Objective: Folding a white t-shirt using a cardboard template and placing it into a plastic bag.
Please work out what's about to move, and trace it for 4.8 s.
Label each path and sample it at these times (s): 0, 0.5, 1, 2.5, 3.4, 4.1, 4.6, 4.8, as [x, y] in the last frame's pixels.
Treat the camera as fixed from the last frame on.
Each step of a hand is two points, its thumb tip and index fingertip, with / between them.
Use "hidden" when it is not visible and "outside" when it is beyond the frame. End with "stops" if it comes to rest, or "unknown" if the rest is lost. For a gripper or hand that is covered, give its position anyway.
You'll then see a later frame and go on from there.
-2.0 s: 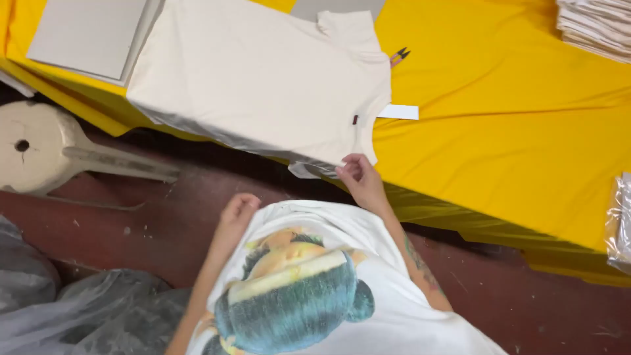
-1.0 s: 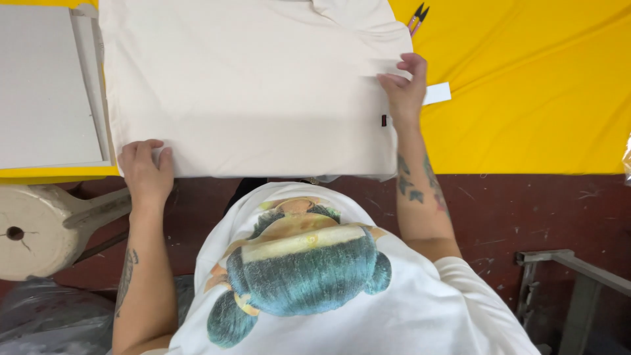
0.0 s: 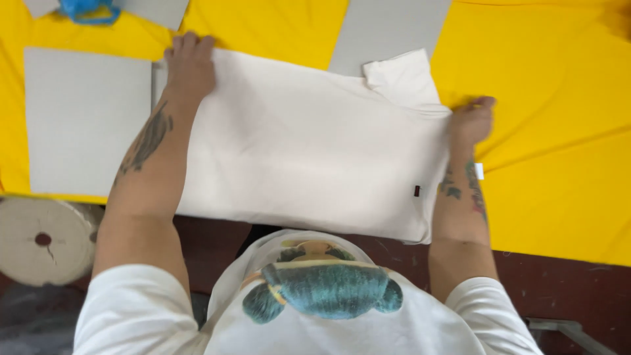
white t-shirt: [311, 148] [294, 154] [284, 150] [288, 146] [318, 125] [314, 109] [311, 106] [309, 101]
grey cardboard sheet: [389, 25] [389, 25] [394, 13] [331, 205] [331, 205] [368, 136] [359, 125] [389, 118]
left hand: [203, 62]/[209, 41] [195, 62]/[187, 56] [193, 32]/[196, 2] [196, 69]/[204, 47] [208, 19]/[211, 2] [316, 122]/[308, 103] [314, 122]/[317, 115] [349, 113]/[345, 113]
right hand: [474, 106]/[479, 101] [385, 60]/[430, 64] [437, 27]/[448, 29] [488, 147]/[486, 149] [490, 58]/[491, 69] [424, 176]/[450, 166] [437, 203]/[451, 201] [456, 182]/[460, 183]

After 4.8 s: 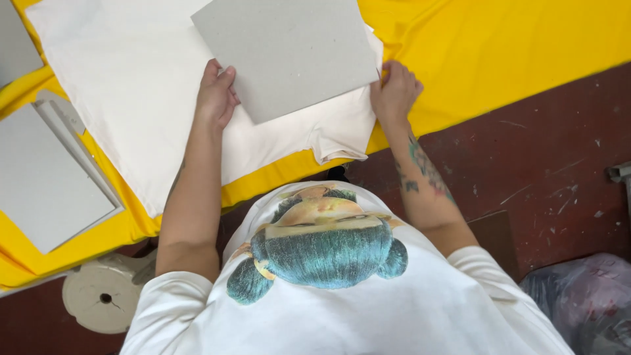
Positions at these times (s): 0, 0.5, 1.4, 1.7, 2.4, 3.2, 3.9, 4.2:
white t-shirt: [197, 79] [202, 67] stops
grey cardboard sheet: [286, 47] [293, 39] [253, 76] stops
pink thread snips: hidden hidden [344, 17] [332, 19] [312, 23] [316, 16] [352, 57] [353, 57]
left hand: [232, 67]/[227, 69] [238, 59]/[237, 57] [325, 50]/[322, 41] [308, 39]/[299, 28] [307, 30]/[313, 11] [314, 24]/[313, 6] [348, 64]/[358, 47] [349, 64]/[358, 46]
right hand: [376, 70]/[384, 68] [386, 61]/[394, 55] [354, 50]/[351, 49] [330, 93]/[332, 86] [330, 14]/[329, 14] [390, 39]/[391, 39] [376, 55]/[381, 58] [388, 51]/[388, 56]

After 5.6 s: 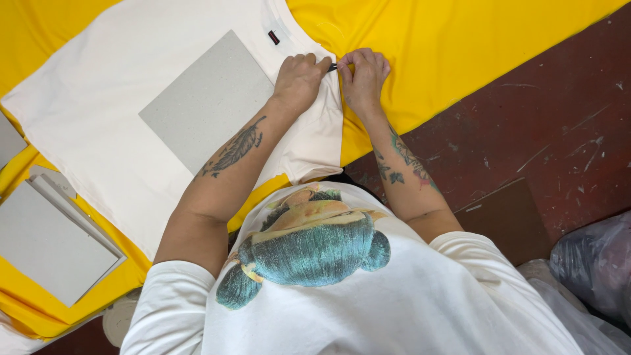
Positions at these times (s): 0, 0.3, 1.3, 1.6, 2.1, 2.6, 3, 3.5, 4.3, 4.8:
grey cardboard sheet: [217, 110] [217, 110] [216, 111] [209, 116] [209, 116] [209, 116] [209, 116] [209, 116] [230, 104] [250, 65]
pink thread snips: [328, 68] [326, 47] [383, 76] [386, 63] [257, 43] [259, 42] [258, 41] [327, 14] [421, 54] [421, 54]
left hand: [314, 73]/[322, 69] [330, 55]/[330, 37] [211, 91]/[189, 61] [301, 98]/[298, 84] [258, 52]/[251, 30] [254, 48]/[250, 44] [253, 47]/[250, 43] [324, 25]/[322, 2] [205, 59]/[206, 60] [231, 13]/[236, 14]
right hand: [341, 61]/[344, 64] [367, 68]/[366, 72] [368, 108]/[383, 104] [382, 85]/[387, 90] [283, 52]/[281, 52] [273, 33]/[271, 35] [271, 29]/[271, 35] [279, 93]/[277, 74] [344, 100]/[347, 99] [309, 105]/[311, 98]

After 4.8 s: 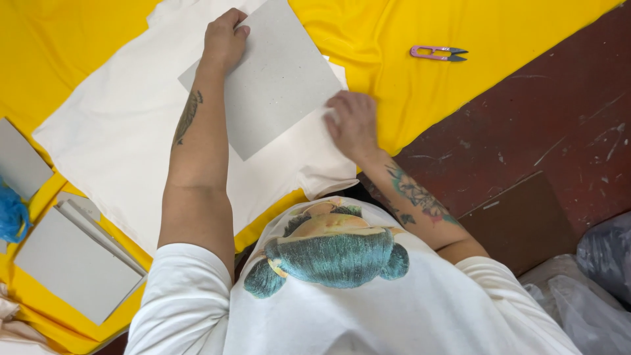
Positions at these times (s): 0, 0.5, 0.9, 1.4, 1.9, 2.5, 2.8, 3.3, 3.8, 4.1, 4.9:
white t-shirt: [202, 118] [202, 118] [202, 118] [205, 121] [203, 134] [196, 168] [185, 167] [177, 173] [178, 178] [204, 162] [204, 161]
grey cardboard sheet: [264, 77] [260, 74] [262, 75] [271, 92] stops
left hand: [243, 28]/[248, 29] [241, 29]/[245, 12] [243, 28]/[245, 13] [192, 4]/outside [231, 53]/[224, 32] [193, 92]/[203, 87] unknown
right hand: [326, 112]/[328, 106] [258, 87]/[259, 65] [257, 86]/[252, 55] [258, 86]/[254, 52] [258, 88]/[253, 54] [282, 81]/[269, 73] [276, 79]/[278, 77] [276, 79]/[264, 59] [272, 76]/[270, 57] [256, 78]/[263, 41] [292, 53]/[278, 46]

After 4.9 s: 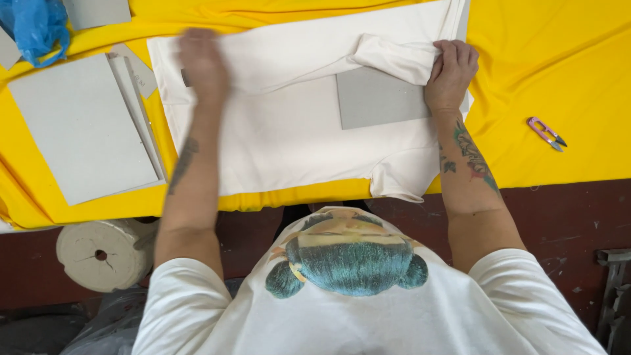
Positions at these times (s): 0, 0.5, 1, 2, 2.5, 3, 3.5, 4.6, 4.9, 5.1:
white t-shirt: [311, 104] [317, 107] [311, 105] [337, 103] [353, 99] [322, 119] [322, 123] [317, 91] [314, 87] [307, 85]
left hand: [206, 42]/[210, 34] [332, 61]/[335, 58] [340, 149]/[342, 147] [441, 5]/[429, 9] unknown
right hand: [443, 57]/[437, 44] [444, 55]/[438, 43] [435, 57]/[435, 42] [431, 56]/[432, 40] [432, 58]/[430, 58] [421, 75]/[414, 64] [429, 80]/[418, 79] [415, 73]/[423, 71] [424, 68]/[429, 66] [423, 63]/[429, 62]

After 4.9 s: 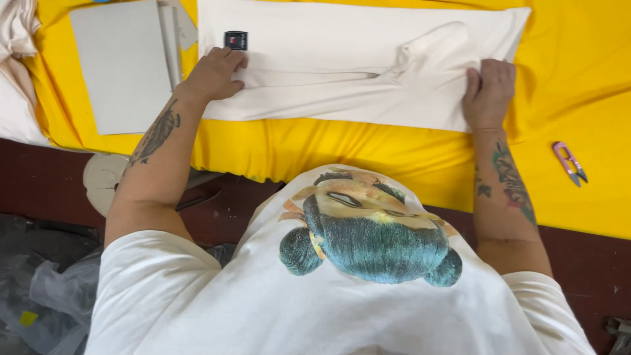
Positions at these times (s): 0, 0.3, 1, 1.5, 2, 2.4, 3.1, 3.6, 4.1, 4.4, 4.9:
white t-shirt: [355, 64] [348, 61] [344, 66] [351, 69] [356, 67] [351, 64] [368, 68] [364, 71] [360, 70] [358, 64] [380, 62]
left hand: [241, 84]/[242, 69] [233, 95]/[232, 87] [201, 79]/[197, 72] [220, 62]/[222, 52] [428, 20]/[411, 37] [452, 48]/[468, 48] [469, 57]/[470, 57] [466, 52]/[472, 50] [217, 61]/[197, 51] [228, 59]/[212, 59] [299, 19]/outside
right hand: [473, 67]/[480, 67] [474, 60]/[481, 61] [482, 62]/[487, 66] [487, 67]/[491, 70] [492, 68]/[494, 71] [477, 62]/[483, 64] [478, 88]/[496, 68] [444, 89]/[455, 80] [399, 96]/[437, 70] [391, 86]/[440, 60] [359, 128]/[382, 91]

